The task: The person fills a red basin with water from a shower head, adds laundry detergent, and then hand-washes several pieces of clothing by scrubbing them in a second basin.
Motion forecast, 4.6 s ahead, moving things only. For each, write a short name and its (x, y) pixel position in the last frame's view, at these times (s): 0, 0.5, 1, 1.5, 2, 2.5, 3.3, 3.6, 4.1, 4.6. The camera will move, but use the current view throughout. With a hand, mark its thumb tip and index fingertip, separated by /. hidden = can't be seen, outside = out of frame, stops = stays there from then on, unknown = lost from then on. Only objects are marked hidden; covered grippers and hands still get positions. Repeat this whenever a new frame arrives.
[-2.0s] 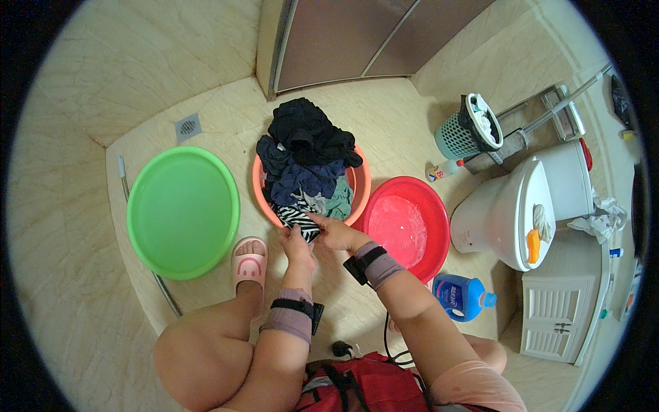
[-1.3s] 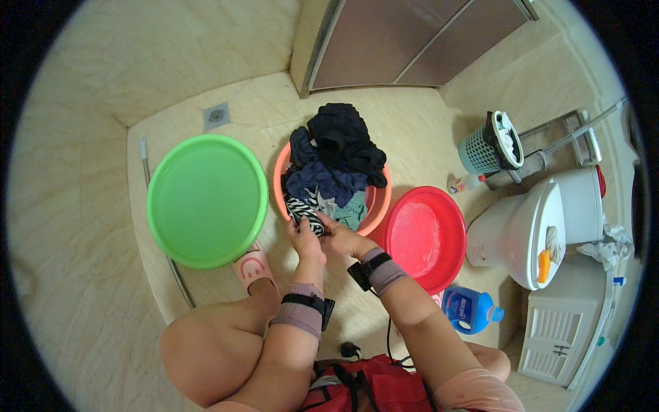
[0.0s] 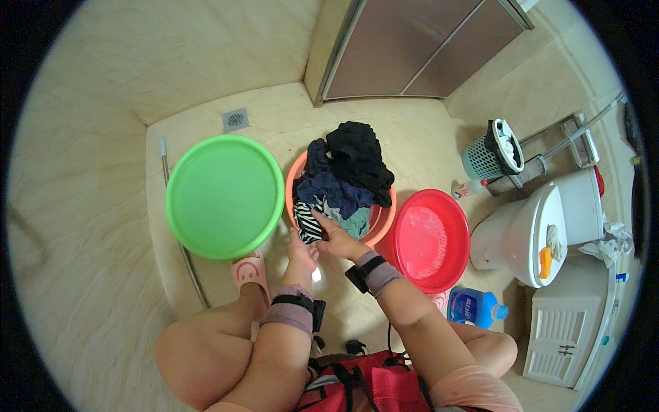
black-and-white striped shirt: (308, 222) (325, 221) (347, 201) (341, 201) (333, 200) (256, 182) (255, 211) (256, 204) (388, 182) (389, 192)
left hand: (292, 227)/(307, 230) (301, 221)/(308, 225) (326, 218)/(322, 219) (324, 219)/(310, 214) (316, 220)/(317, 220) (301, 237)/(304, 237) (278, 246)/(282, 247) (282, 217)/(296, 216) (346, 181)/(341, 173) (379, 202)/(385, 183)
right hand: (316, 245)/(313, 210) (341, 219)/(341, 214) (428, 180)/(433, 159) (375, 187)/(380, 162) (348, 214)/(348, 192) (265, 181)/(263, 162) (256, 220)/(251, 218) (282, 194)/(273, 188) (433, 165)/(408, 156) (413, 167)/(385, 170)

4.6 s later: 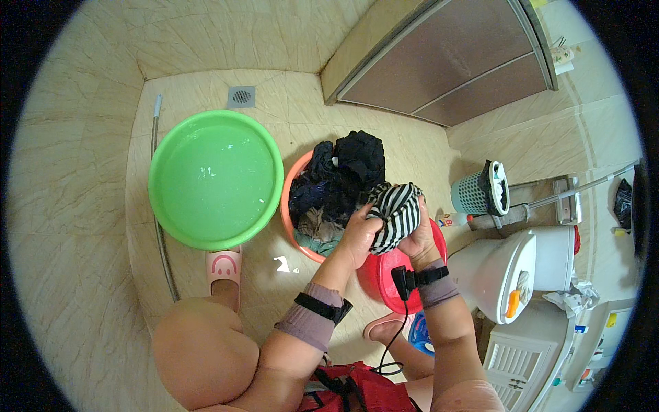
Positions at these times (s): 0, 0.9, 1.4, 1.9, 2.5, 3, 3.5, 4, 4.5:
black-and-white striped shirt: (393, 214) (381, 212) (377, 209) (252, 170) (236, 191) (291, 200) (395, 206) (386, 209) (383, 211)
left hand: (383, 222)/(391, 204) (385, 207)/(372, 198) (371, 206)/(350, 199) (235, 218)/(249, 210) (210, 223)/(220, 218) (255, 182)/(263, 183) (385, 213)/(380, 195) (389, 200)/(354, 188) (388, 204)/(369, 203)
right hand: (422, 195)/(393, 191) (393, 197)/(381, 195) (385, 195)/(377, 193) (253, 167)/(256, 150) (245, 207)/(227, 195) (308, 213)/(301, 192) (416, 208)/(408, 185) (394, 210)/(385, 205) (401, 199)/(381, 199)

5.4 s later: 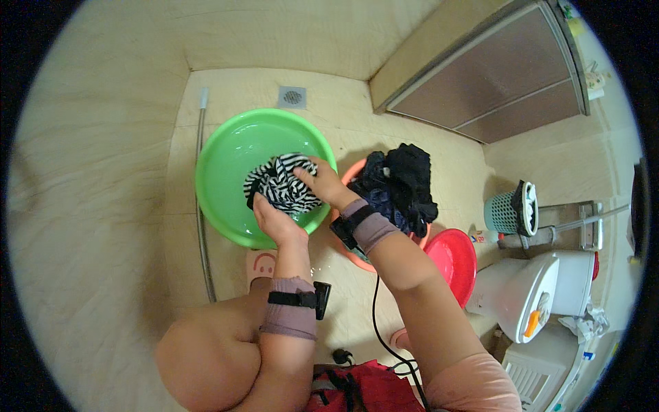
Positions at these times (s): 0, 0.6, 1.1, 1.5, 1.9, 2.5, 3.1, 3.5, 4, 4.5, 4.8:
black-and-white striped shirt: (284, 184) (277, 199) (380, 200) (429, 229) (431, 224) (424, 229) (366, 206) (276, 190) (255, 204) (362, 209) (433, 207)
left hand: (258, 195)/(262, 186) (255, 207)/(263, 200) (347, 182)/(364, 179) (426, 232)/(428, 218) (425, 205)/(413, 200) (425, 220)/(416, 215) (321, 189)/(326, 185) (245, 203)/(245, 200) (246, 210)/(250, 207) (321, 173)/(350, 169) (401, 186)/(423, 183)
right hand: (297, 175)/(301, 159) (294, 204)/(287, 194) (414, 214)/(416, 193) (451, 225)/(429, 210) (438, 222)/(437, 207) (431, 219)/(417, 217) (382, 201)/(381, 192) (292, 192)/(295, 167) (282, 214)/(277, 209) (383, 217)/(377, 199) (478, 221)/(475, 195)

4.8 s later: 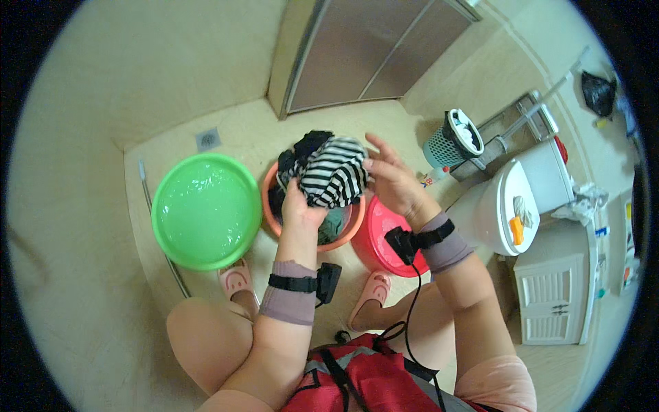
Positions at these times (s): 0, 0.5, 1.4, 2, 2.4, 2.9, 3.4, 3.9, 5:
black-and-white striped shirt: (332, 172) (358, 156) (345, 173) (352, 170) (340, 166) (362, 177) (357, 168) (354, 182) (331, 175)
left hand: (304, 169)/(319, 158) (345, 144)/(368, 136) (339, 155)/(334, 156) (345, 152)/(335, 150) (325, 123)/(323, 125) (361, 163)/(354, 159) (324, 117)/(320, 119) (344, 149)/(341, 146) (329, 95)/(330, 96)
right hand: (366, 163)/(365, 144) (389, 136)/(363, 136) (353, 150)/(342, 152) (365, 147)/(354, 149) (365, 170)/(362, 171) (378, 159)/(378, 146) (389, 159)/(395, 148) (389, 168)/(390, 150) (354, 225)/(341, 208)

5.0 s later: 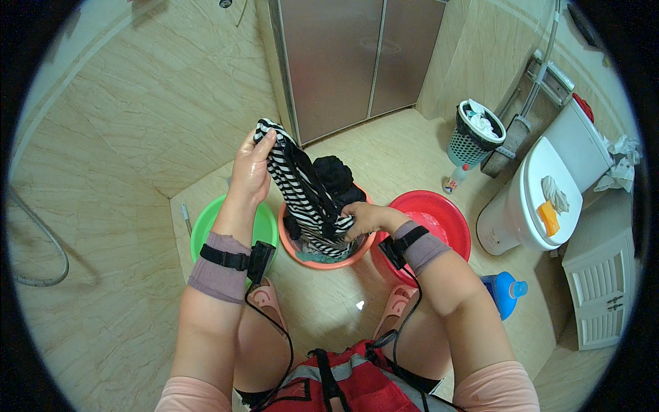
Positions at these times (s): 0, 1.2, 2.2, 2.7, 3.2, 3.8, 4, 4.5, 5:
black-and-white striped shirt: (306, 196) (331, 197) (329, 199) (335, 211) (332, 212) (333, 206) (340, 204) (338, 197) (336, 211)
left hand: (271, 132)/(275, 132) (258, 150)/(258, 146) (255, 140)/(264, 142) (337, 186)/(334, 170) (328, 171)/(329, 164) (325, 160)/(324, 157) (310, 183)/(306, 168) (268, 138)/(281, 139) (344, 185)/(337, 170)
right hand: (350, 239)/(340, 224) (407, 144)/(407, 140) (393, 164)/(389, 163) (359, 170)/(357, 161) (354, 200)/(344, 171) (355, 180)/(357, 174) (406, 141)/(402, 138) (407, 150)/(401, 147) (354, 164)/(346, 154)

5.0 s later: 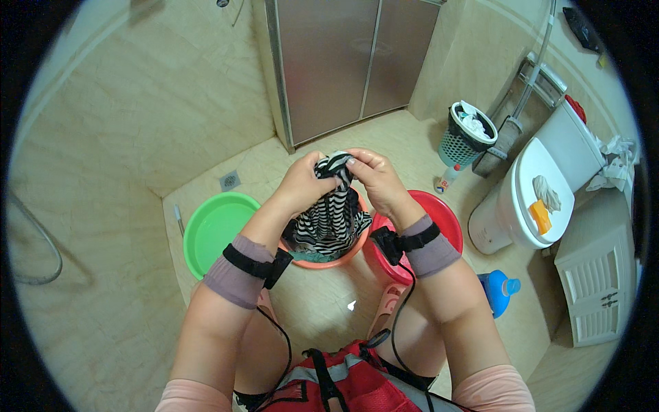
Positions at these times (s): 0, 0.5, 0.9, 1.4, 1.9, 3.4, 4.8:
black-and-white striped shirt: (329, 209) (334, 174) (326, 170) (323, 185) (331, 198) (312, 155) (293, 173)
left hand: (337, 184)/(331, 169) (332, 133)/(323, 115) (299, 119)/(302, 107) (283, 164)/(292, 164) (296, 169)/(303, 174) (288, 138)/(318, 135) (293, 157)/(307, 155)
right hand: (348, 162)/(339, 153) (326, 219)/(325, 175) (315, 212)/(319, 195) (344, 178)/(345, 152) (344, 177)/(343, 159) (356, 167)/(349, 155) (325, 189)/(322, 153)

